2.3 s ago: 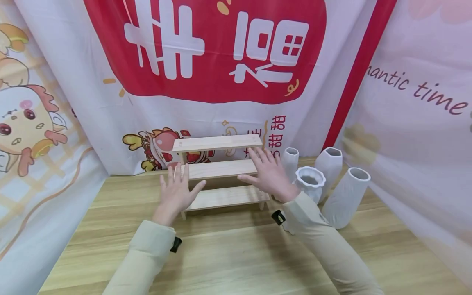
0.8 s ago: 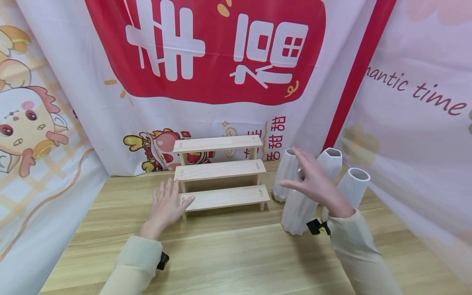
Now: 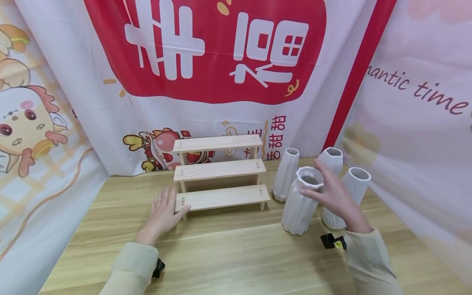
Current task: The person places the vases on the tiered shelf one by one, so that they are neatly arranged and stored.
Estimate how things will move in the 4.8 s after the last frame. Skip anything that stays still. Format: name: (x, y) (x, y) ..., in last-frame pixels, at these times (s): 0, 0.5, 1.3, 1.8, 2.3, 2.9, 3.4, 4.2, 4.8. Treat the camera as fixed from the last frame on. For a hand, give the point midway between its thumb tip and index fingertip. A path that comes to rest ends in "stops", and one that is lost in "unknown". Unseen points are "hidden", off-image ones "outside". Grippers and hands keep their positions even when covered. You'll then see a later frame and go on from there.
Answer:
white ribbed vase with scalloped rim: (301, 203) (302, 202) (300, 203) (300, 203) (298, 199) (284, 192) (266, 186) (229, 185) (211, 182)
right hand: (303, 174) (305, 176) (304, 179) (303, 179) (300, 174) (284, 165) (264, 159) (225, 159) (205, 157)

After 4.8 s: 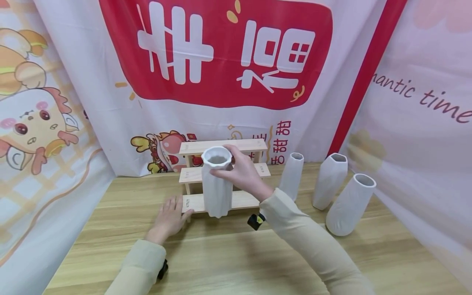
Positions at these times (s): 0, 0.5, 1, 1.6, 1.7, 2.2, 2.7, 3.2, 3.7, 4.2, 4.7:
white ribbed vase with scalloped rim: (218, 184) (208, 180) (206, 181) stops
right hand: (212, 160) (203, 157) (199, 157) (198, 155) (197, 154) (198, 154) (199, 153) (202, 153) (219, 152) (246, 151) (264, 152)

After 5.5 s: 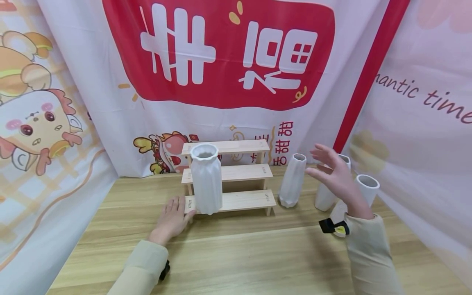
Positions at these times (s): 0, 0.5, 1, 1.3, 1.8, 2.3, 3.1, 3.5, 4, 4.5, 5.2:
white tapered round vase: (360, 199) (360, 199) (360, 199) (360, 199) (360, 199) (355, 206) (355, 206) (355, 207) (350, 203) (335, 193) (298, 181)
right hand: (306, 156) (334, 157) (355, 161) (362, 164) (365, 172) (355, 185) (355, 187) (352, 187) (349, 181) (334, 170) (295, 158)

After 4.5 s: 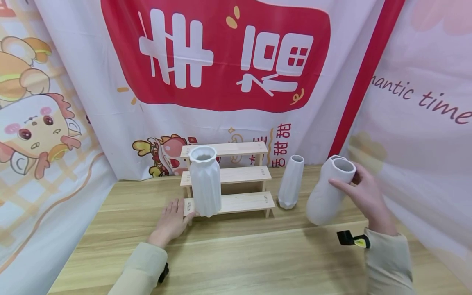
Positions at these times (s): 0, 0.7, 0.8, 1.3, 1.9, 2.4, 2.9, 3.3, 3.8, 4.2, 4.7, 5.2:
white tapered round vase: (329, 193) (294, 181) (289, 180) (271, 177) (257, 179) (252, 180) stops
right hand: (332, 171) (292, 159) (287, 158) (268, 156) (252, 157) (244, 158) (245, 156) (245, 156) (245, 157) (246, 155) (256, 157) (268, 155)

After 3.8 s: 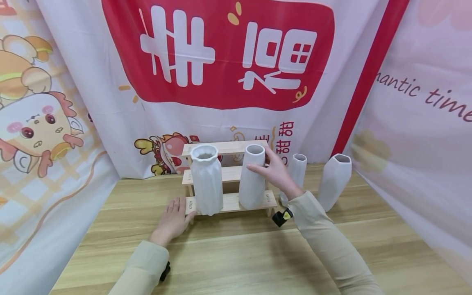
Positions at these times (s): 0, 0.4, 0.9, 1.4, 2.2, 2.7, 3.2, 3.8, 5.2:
slender white faceted vase: (296, 173) (296, 173) (296, 173) (296, 173) (296, 173) (296, 173) (294, 181) (294, 182) (298, 158)
right hand: (246, 155) (248, 154) (257, 155) (269, 154) (293, 148) (296, 151) (293, 157) (291, 161) (294, 137)

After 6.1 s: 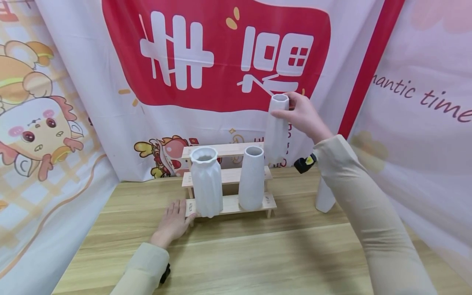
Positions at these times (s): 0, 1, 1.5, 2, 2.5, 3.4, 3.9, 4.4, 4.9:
slender white faceted vase: (277, 129) (237, 126) (223, 135) (214, 139) (207, 139) stops
right hand: (271, 105) (230, 101) (215, 112) (206, 122) (200, 127) (200, 127) (203, 125) (209, 119) (218, 113)

